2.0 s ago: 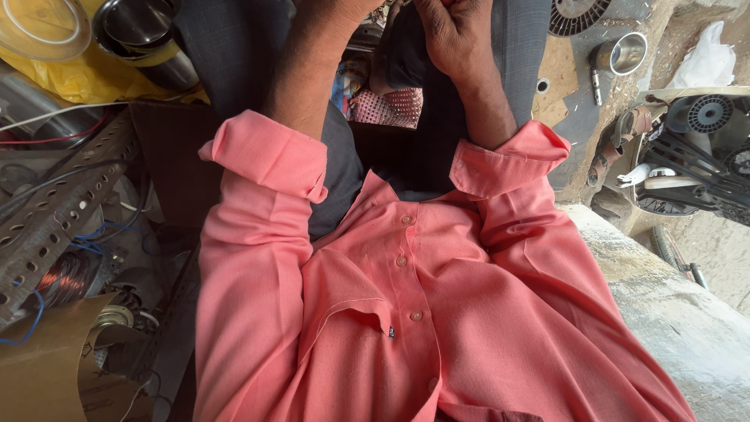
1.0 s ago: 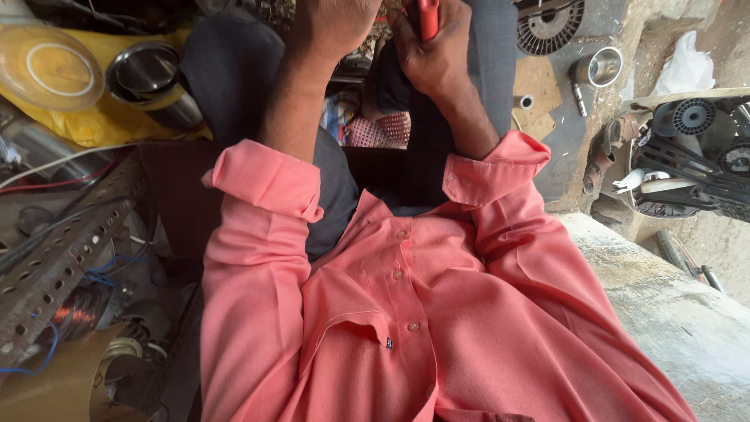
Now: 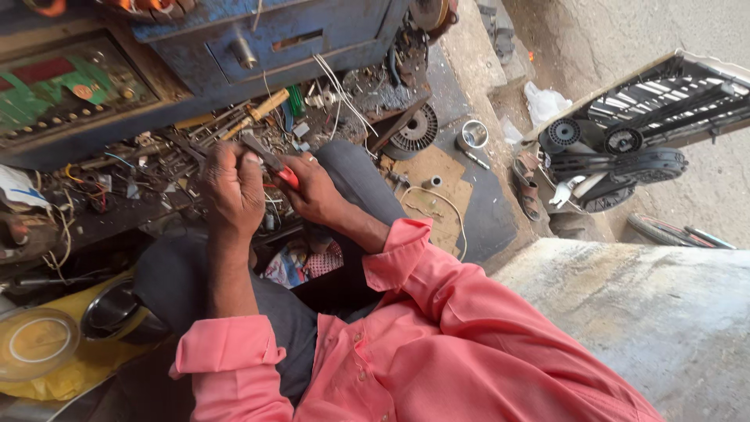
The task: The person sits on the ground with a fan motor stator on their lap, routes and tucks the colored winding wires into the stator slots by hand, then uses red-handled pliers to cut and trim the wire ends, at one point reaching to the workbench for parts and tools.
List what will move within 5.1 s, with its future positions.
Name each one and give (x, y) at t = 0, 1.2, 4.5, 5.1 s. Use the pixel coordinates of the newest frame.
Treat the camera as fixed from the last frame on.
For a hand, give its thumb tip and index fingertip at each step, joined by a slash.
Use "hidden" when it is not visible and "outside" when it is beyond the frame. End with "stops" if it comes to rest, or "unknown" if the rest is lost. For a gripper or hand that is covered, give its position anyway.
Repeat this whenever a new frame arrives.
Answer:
red-handled pliers: (277, 166) (298, 144) (297, 175) (270, 153)
left hand: (250, 153)/(249, 155) (202, 147)/(215, 152) (259, 156)/(257, 170) (197, 143)/(199, 142)
right hand: (279, 187)/(274, 160) (278, 173)/(282, 165) (271, 188)/(284, 177) (273, 200)/(269, 159)

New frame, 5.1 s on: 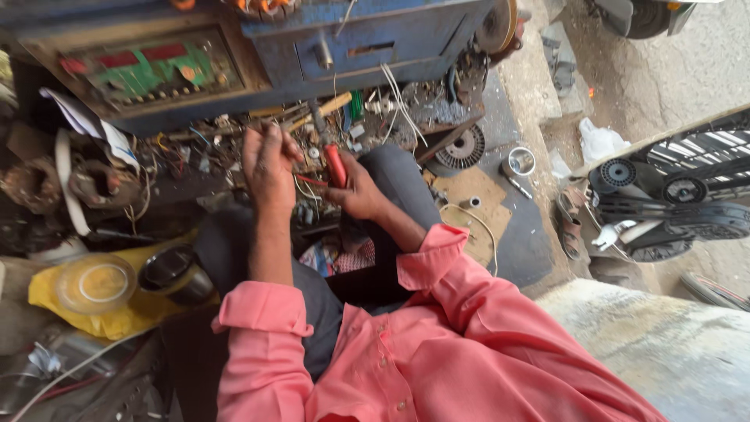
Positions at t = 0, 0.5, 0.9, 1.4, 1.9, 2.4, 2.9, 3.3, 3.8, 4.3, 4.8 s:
left hand: (272, 128)/(273, 127) (273, 127)/(280, 131) (270, 127)/(277, 132) (289, 128)/(292, 128) (276, 126)/(282, 130) (291, 129)/(290, 126) (295, 132)/(293, 125) (295, 134)/(296, 124) (298, 133)/(294, 128) (286, 125)/(295, 140) (285, 126)/(289, 134)
right hand: (325, 191)/(327, 153) (333, 188)/(335, 178) (336, 191)/(329, 173) (337, 191)/(329, 177) (337, 190)/(327, 172) (337, 190)/(326, 168) (335, 190)/(325, 170) (336, 191)/(325, 173) (337, 190)/(321, 163) stops

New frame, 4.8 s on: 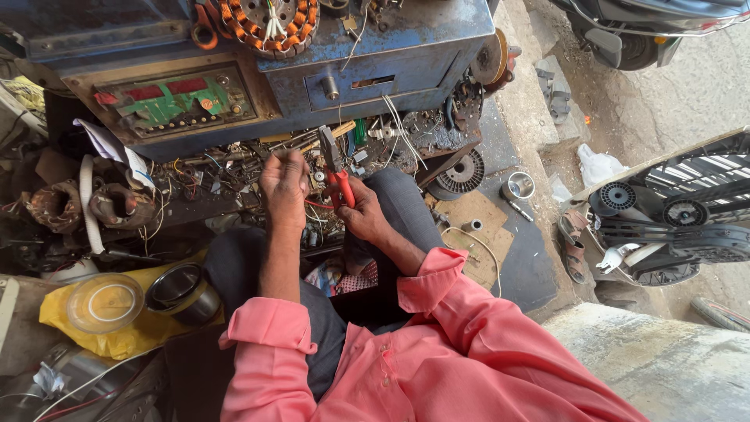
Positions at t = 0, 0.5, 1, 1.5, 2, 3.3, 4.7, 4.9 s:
left hand: (294, 153)/(298, 160) (300, 156)/(300, 158) (266, 141)/(272, 134) (302, 150)/(300, 149) (312, 157)/(311, 146) (316, 156)/(311, 152) (320, 154)/(323, 166) (322, 158)/(322, 162)
right hand: (343, 211)/(330, 190) (344, 211)/(331, 191) (344, 208)/(334, 187) (344, 211)/(332, 188) (347, 214)/(332, 186) (349, 216)/(331, 192) (347, 205)/(335, 185) (341, 206)/(346, 182)

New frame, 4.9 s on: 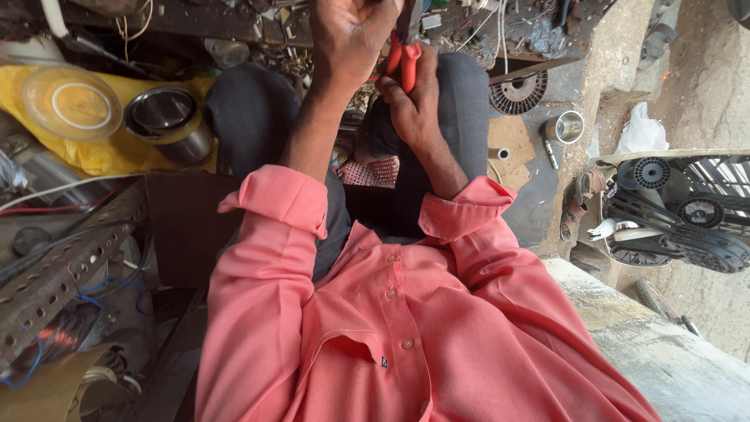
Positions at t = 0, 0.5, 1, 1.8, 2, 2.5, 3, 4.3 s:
red-handled pliers: (405, 49) (403, 47) (407, 31) (396, 40) stops
left hand: outside/(392, 4) (391, 9)/outside outside outside outside outside outside (387, 2)/outside
right hand: (389, 79)/(406, 48) (372, 74)/(388, 69) (370, 63)/(384, 65) (379, 70)/(377, 53) (378, 67)/(376, 53) (379, 65)/(378, 56) (383, 65)/(385, 58) (373, 70)/(382, 60)

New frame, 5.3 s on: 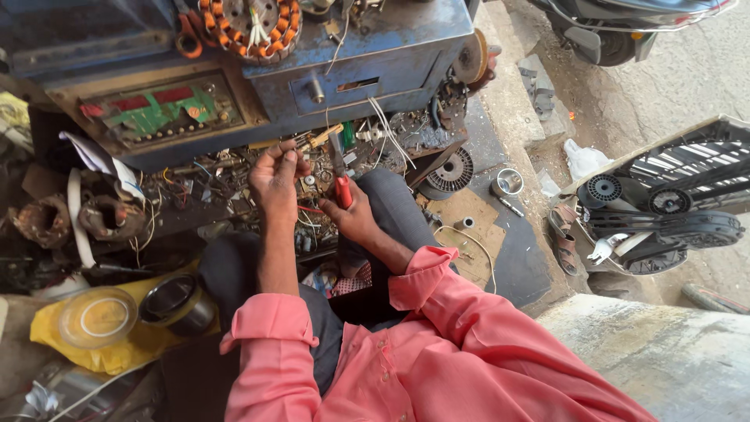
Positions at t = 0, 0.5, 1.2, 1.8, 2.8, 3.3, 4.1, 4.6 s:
red-handled pliers: (341, 176) (350, 218) (341, 243) (371, 275) (375, 243) (380, 241) (368, 235) (369, 234)
left hand: (293, 152)/(293, 145) (268, 149)/(272, 146) (207, 173)/(200, 165) (201, 359)/(197, 344) (288, 191)/(287, 187) (348, 209)/(348, 204) (351, 220)/(336, 205) (351, 219)/(335, 206)
right hand: (321, 204)/(332, 195) (334, 243)/(342, 232) (344, 265)/(350, 251) (375, 298)/(378, 287) (391, 279)/(384, 268) (394, 277)/(380, 262) (377, 274)/(361, 252) (381, 271)/(362, 249)

